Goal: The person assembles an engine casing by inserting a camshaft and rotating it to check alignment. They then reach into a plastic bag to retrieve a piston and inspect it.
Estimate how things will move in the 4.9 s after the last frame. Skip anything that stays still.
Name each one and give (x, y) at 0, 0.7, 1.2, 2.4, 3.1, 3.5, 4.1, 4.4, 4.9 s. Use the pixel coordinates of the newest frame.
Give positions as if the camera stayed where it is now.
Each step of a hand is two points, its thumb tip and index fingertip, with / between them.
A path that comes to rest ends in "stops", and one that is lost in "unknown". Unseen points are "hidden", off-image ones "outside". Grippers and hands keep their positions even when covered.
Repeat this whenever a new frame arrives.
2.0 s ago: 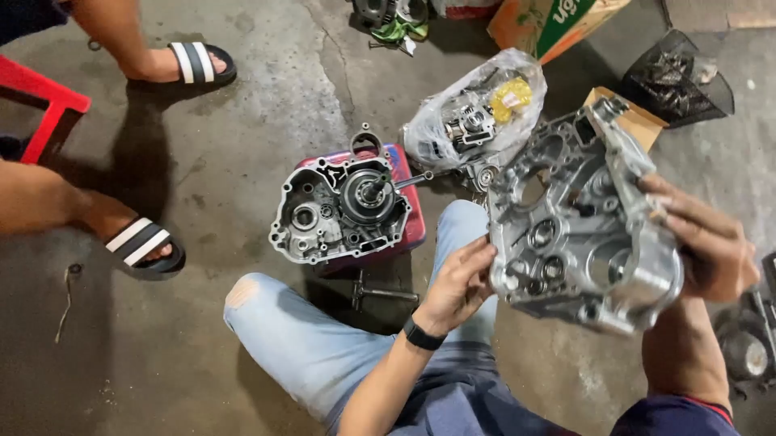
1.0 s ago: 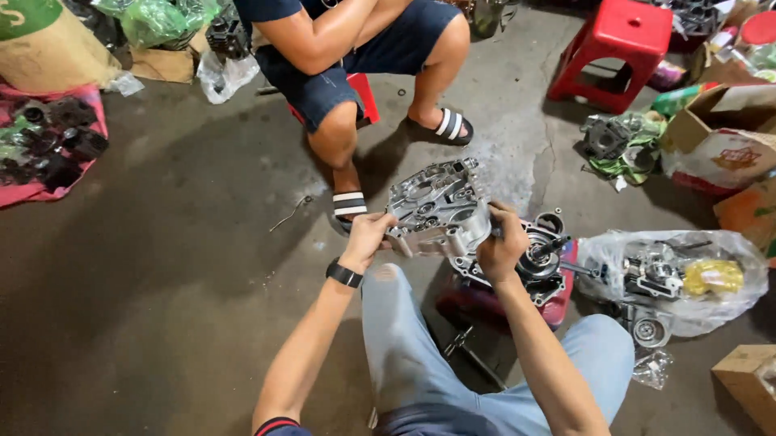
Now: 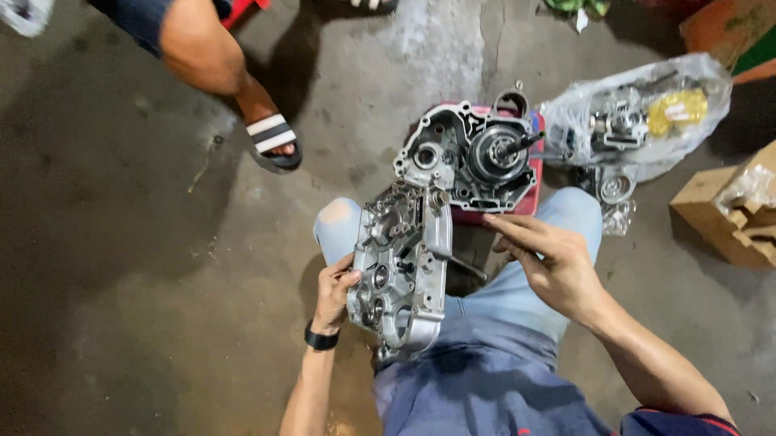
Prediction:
silver crankcase half with bearings: (400, 269) (368, 313) (367, 309) (507, 188) (507, 166) (498, 152) (484, 154) stops
left hand: (362, 270)/(362, 251) (331, 297)/(330, 267) (334, 291)/(337, 254) (443, 266)/(386, 216) (454, 231)/(410, 175) (458, 221)/(409, 155) (455, 217)/(404, 156) (455, 215)/(405, 149) (447, 211)/(408, 146)
right hand: (504, 234)/(485, 221) (432, 276)/(420, 287) (423, 286)/(411, 289) (590, 261)/(571, 228) (563, 221)/(557, 218) (547, 203)/(543, 215) (524, 206)/(518, 217) (522, 210)/(518, 223) (518, 204)/(511, 219)

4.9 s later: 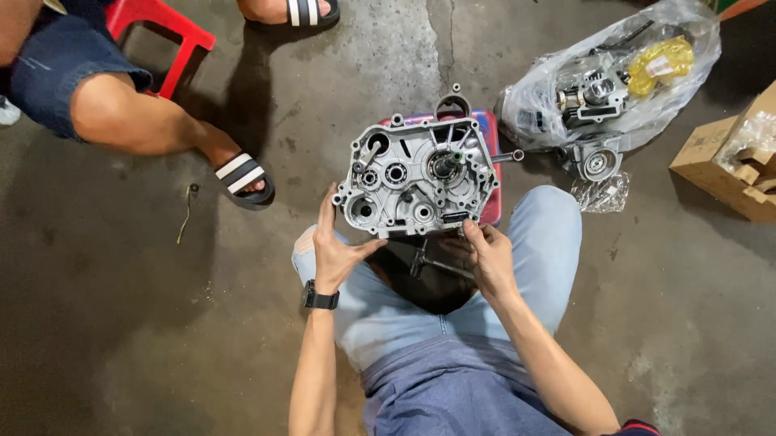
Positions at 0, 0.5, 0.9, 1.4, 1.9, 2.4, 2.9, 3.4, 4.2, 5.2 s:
right hand: (464, 221)/(464, 235) (533, 195)/(533, 191) (487, 169)/(492, 162) (485, 171)/(491, 163) (488, 173)/(492, 165) (499, 172)/(499, 167) (507, 156)/(503, 153) (516, 166)/(513, 160) (492, 176)/(451, 115) (445, 129)/(445, 121)

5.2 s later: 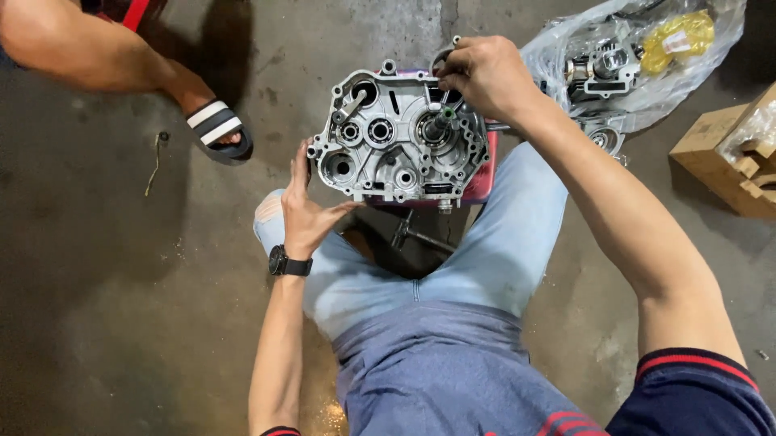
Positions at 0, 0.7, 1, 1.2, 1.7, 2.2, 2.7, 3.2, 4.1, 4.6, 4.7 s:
left hand: (363, 204)/(299, 143) (341, 141)/(328, 109) (342, 140)/(329, 109) (347, 127)/(330, 109) (351, 104)/(331, 84) (352, 100)/(331, 78) (355, 102)/(333, 80) (343, 123)/(331, 108) (335, 114)/(334, 100) stops
right hand: (439, 82)/(440, 73) (457, 205)/(443, 93) (461, 200)/(444, 90) (463, 195)/(443, 90) (461, 193)/(445, 89) (454, 194)/(445, 85) (456, 167)/(451, 70) (460, 77)/(464, 73) (459, 78)/(466, 73) (521, 51)/(514, 44) (554, 47)/(545, 47)

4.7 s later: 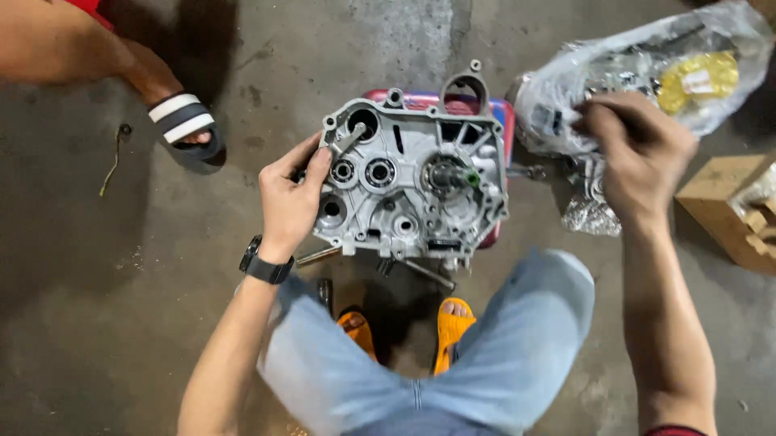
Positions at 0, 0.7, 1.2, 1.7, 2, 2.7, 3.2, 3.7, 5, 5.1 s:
silver crankcase half with bearings: (410, 179) (406, 192) (408, 217) (384, 198) (389, 200) (415, 193) (412, 190) (409, 192) (399, 198) (397, 198)
steel punch with flared head: (318, 256) (318, 256) (318, 256) (358, 305) (388, 341) (630, 289) (518, 182) (501, 154) (419, 210) (416, 210)
left hand: (328, 151)/(325, 133) (331, 153)/(331, 142) (298, 219)/(301, 232) (312, 159)/(322, 144) (320, 162)/(323, 146) (337, 157)/(331, 145) stops
right hand: (598, 104)/(587, 102) (560, 255)/(554, 253) (383, 308)/(379, 299) (335, 265)/(331, 272) (399, 337)/(397, 327) (627, 288)/(669, 249) (505, 187)/(532, 160) (487, 161)/(508, 137) (403, 225)/(405, 198) (403, 223)/(404, 193)

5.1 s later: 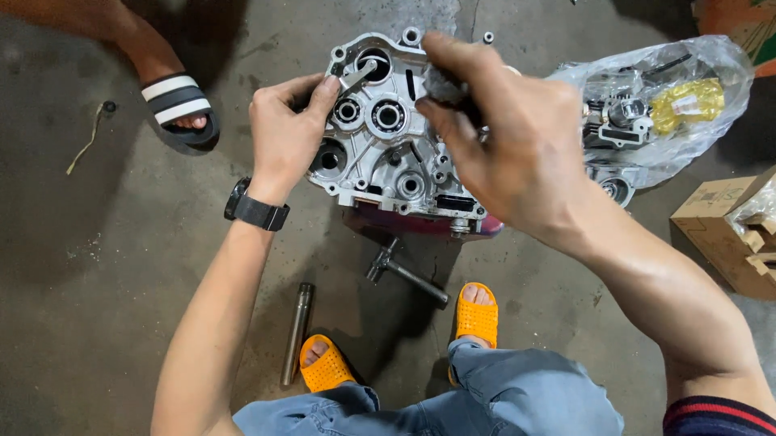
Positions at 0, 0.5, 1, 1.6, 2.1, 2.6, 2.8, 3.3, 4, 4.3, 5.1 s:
silver crankcase half with bearings: (406, 131) (418, 127) (422, 129) (422, 128) (421, 127) (417, 126) (421, 125) (425, 123) (425, 121) (424, 122) (414, 124)
steel punch with flared head: (441, 88) (617, 93) (536, 43) (524, 54) (584, 42) (657, 28) (692, 22) (600, 32) (553, 38) (552, 34) (476, 84)
left hand: (337, 83)/(331, 76) (337, 83)/(331, 76) (337, 80)/(336, 79) (338, 80)/(334, 75) (338, 81)/(331, 72) (310, 82)/(275, 48) (322, 144)/(294, 90) (316, 134)/(313, 106) (303, 131)/(309, 105) (307, 127)/(309, 101) (300, 134)/(303, 110)
right hand: (425, 100)/(434, 40) (641, 106)/(700, 31) (529, 36)/outside (520, 43)/(539, 11) unknown

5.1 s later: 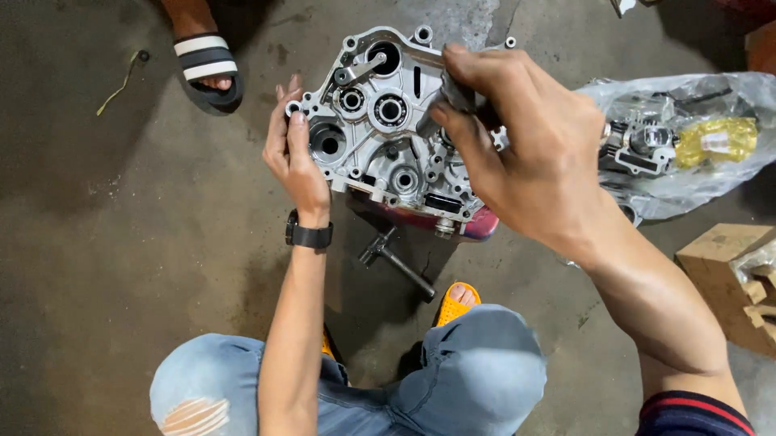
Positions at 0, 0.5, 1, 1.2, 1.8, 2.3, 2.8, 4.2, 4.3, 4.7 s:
steel punch with flared head: (445, 103) (405, 101) (527, 129) (639, 91) (553, 58) (530, 69) (628, 112) (407, 128) (410, 122) (405, 117)
right hand: (442, 105)/(458, 65) (403, 109)/(409, 66) (590, 123)/(606, 83) (714, 90)/(775, 55) (567, 47)/(605, 50) (543, 50)/(571, 50) (641, 105)/(714, 51) (414, 103)/(423, 94) (426, 99)/(436, 95) (417, 97)/(426, 104)

